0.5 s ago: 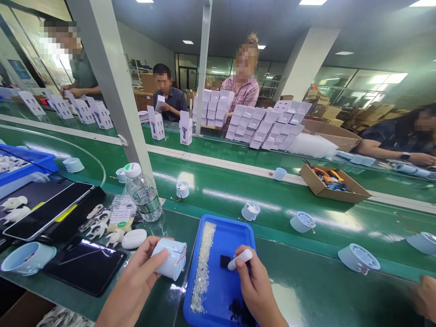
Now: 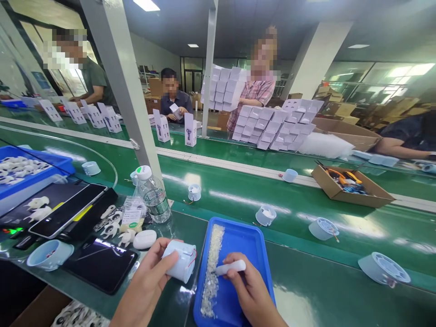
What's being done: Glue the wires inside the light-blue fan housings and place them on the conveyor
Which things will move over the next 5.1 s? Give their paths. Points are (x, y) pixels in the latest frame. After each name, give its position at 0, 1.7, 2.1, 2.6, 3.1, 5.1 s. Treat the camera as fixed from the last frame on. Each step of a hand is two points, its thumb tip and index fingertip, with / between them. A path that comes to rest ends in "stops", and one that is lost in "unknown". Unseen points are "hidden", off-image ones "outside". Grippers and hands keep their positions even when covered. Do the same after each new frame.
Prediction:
white glue pen: (230, 268) hidden hidden (209, 223) (200, 236) hidden
light-blue fan housing: (180, 261) hidden (162, 258) (169, 268) (162, 269) hidden
light-blue fan housing: (266, 215) (283, 215) (184, 213) (175, 216) stops
right hand: (230, 267)/(223, 266) (277, 210)/(278, 213) (183, 222)/(185, 216) (206, 221)/(200, 231) (199, 228)/(195, 238) unknown

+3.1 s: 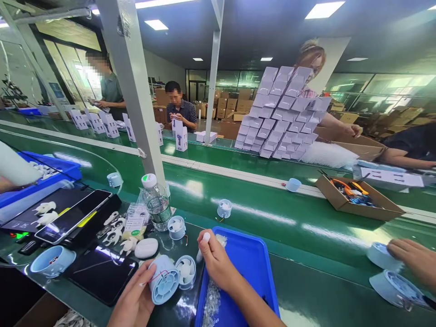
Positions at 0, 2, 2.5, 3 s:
white glue pen: (204, 245) hidden hidden (309, 324)

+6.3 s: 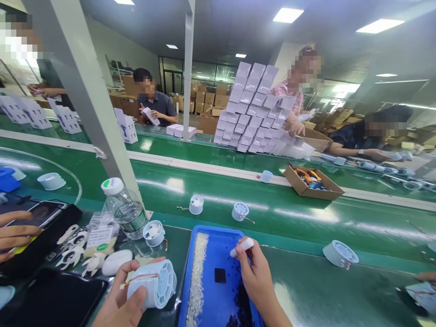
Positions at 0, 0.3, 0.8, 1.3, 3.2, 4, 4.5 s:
white glue pen: (242, 248) (232, 260) (240, 254) (235, 250) hidden (248, 255) (223, 237)
light-blue fan housing: (152, 283) (154, 286) (163, 284) (161, 287) hidden (194, 204) (194, 204)
light-blue fan housing: (196, 204) (196, 204) (196, 204) (196, 204) (196, 204) (242, 209) (210, 204)
left hand: (145, 277)/(139, 267) (147, 277)/(145, 265) (150, 275)/(157, 258) (147, 278)/(151, 257) unknown
right hand: (238, 246)/(236, 248) (228, 257)/(229, 264) (236, 252)/(235, 258) (229, 252)/(229, 257) unknown

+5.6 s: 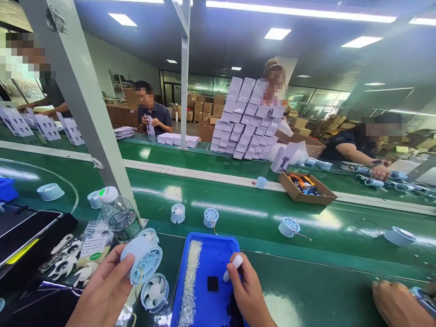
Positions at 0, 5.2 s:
light-blue fan housing: (142, 259) (201, 283)
left hand: (138, 253)/(134, 248) (195, 264)/(193, 277)

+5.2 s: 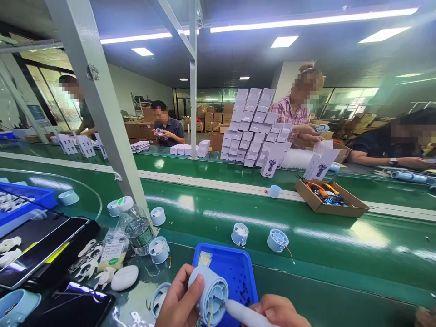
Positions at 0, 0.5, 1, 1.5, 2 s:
white glue pen: hidden hidden (231, 297) (239, 281) (225, 260)
light-blue fan housing: (208, 294) (216, 274) (223, 257) (224, 221) (224, 221)
light-blue fan housing: (240, 233) (240, 233) (240, 233) (257, 239) (187, 226)

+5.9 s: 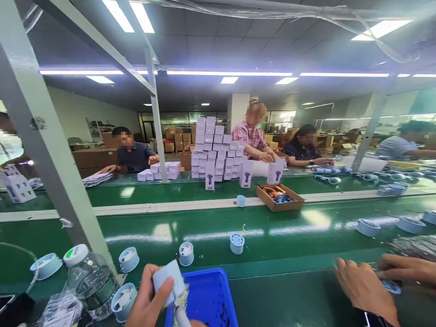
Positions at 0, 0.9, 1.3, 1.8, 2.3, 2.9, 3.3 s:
white glue pen: (182, 317) (209, 294) (208, 300) (206, 301) (219, 288) (213, 323) outside
light-blue fan housing: (169, 282) (155, 265) (149, 257) stops
light-blue fan housing: (186, 253) (185, 241) (137, 283) (121, 311) (120, 313) (140, 313) (157, 315)
left hand: (172, 269)/(165, 272) (189, 246)/(188, 232) (144, 282)/(135, 267) (125, 302)/(119, 294) (118, 308)/(115, 296) (132, 307)/(135, 296) (149, 311)/(152, 302)
right hand: (339, 270)/(331, 282) (205, 293)/(204, 297) (203, 298)/(203, 303) (204, 298)/(205, 305) (214, 287)/(215, 296) (212, 322)/(212, 318) (266, 259)/(267, 264)

